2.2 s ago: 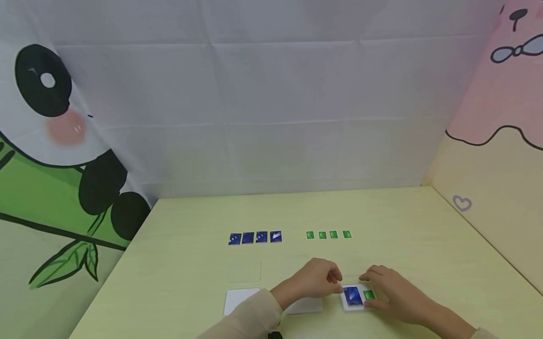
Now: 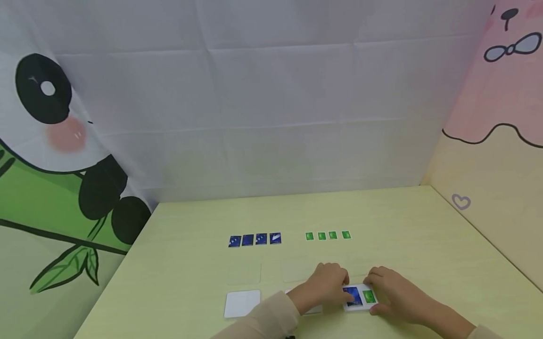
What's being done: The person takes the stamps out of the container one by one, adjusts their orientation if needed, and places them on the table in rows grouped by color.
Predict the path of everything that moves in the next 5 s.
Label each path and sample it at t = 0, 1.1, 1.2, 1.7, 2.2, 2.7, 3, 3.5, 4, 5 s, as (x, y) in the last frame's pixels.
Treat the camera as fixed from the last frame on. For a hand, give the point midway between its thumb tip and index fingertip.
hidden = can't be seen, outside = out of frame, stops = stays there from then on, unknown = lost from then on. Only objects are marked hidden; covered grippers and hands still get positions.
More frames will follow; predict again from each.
blue stamp with white streak: (353, 296) (354, 296) (355, 296) (354, 296) (353, 295) (353, 294) (352, 293) (349, 289) (347, 287) (337, 284)
left hand: (343, 292) (346, 300) (346, 300) (345, 298) (345, 297) (344, 297) (343, 294) (338, 288) (334, 283) (323, 277)

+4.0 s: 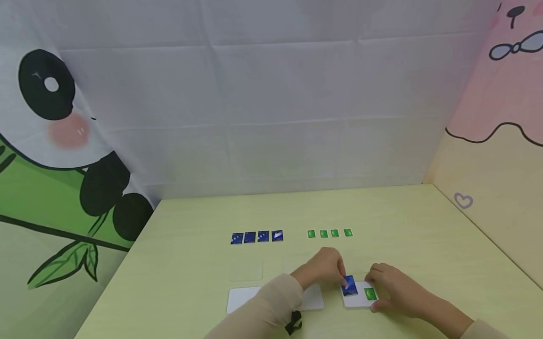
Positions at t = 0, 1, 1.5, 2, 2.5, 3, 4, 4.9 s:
blue stamp with white streak: (349, 285) (339, 282) (332, 282) (324, 280) (318, 280) (310, 278) (296, 277) (283, 274)
left hand: (336, 281) (325, 275) (318, 275) (311, 272) (305, 272) (298, 270) (285, 268) (272, 265)

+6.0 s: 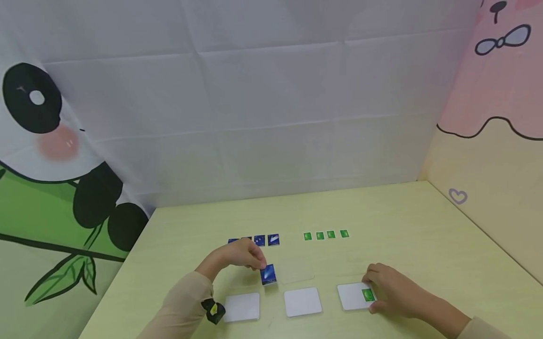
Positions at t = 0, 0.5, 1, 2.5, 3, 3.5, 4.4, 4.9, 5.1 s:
blue stamp with white streak: (268, 275) (262, 271) (255, 268) (234, 260) (228, 259) (221, 257) (218, 256) (216, 249) (216, 247)
left hand: (257, 265) (251, 262) (245, 259) (224, 253) (218, 251) (212, 250) (208, 249) (208, 243) (209, 240)

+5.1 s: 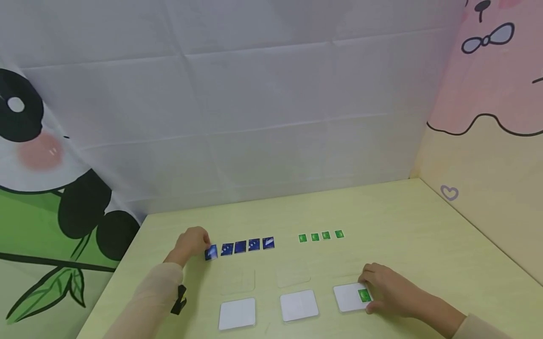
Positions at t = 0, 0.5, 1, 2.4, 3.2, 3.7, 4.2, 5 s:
left hand: (202, 246) (205, 245) (207, 244) (211, 252) (225, 258) (244, 259) (260, 266) (286, 273)

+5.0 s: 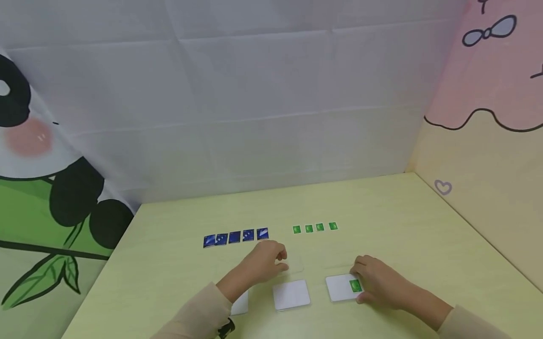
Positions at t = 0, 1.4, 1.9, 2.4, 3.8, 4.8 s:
left hand: (279, 264) (310, 275) (321, 284) (328, 284) (344, 282) (341, 281)

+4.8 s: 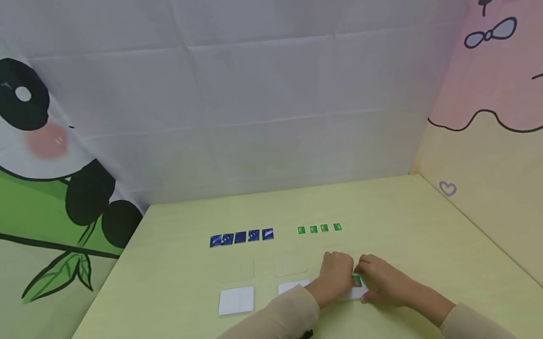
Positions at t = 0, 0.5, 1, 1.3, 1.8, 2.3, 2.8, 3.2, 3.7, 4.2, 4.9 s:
green stamp with white border: (356, 281) (355, 279) (354, 279) (350, 278) (349, 277) (345, 270) (336, 267) (334, 265) (332, 264) (326, 259) (317, 251)
left hand: (346, 279) (345, 278) (342, 272) (337, 273) (337, 271) (332, 265) (323, 261) (321, 260) (318, 258) (314, 253) (305, 245)

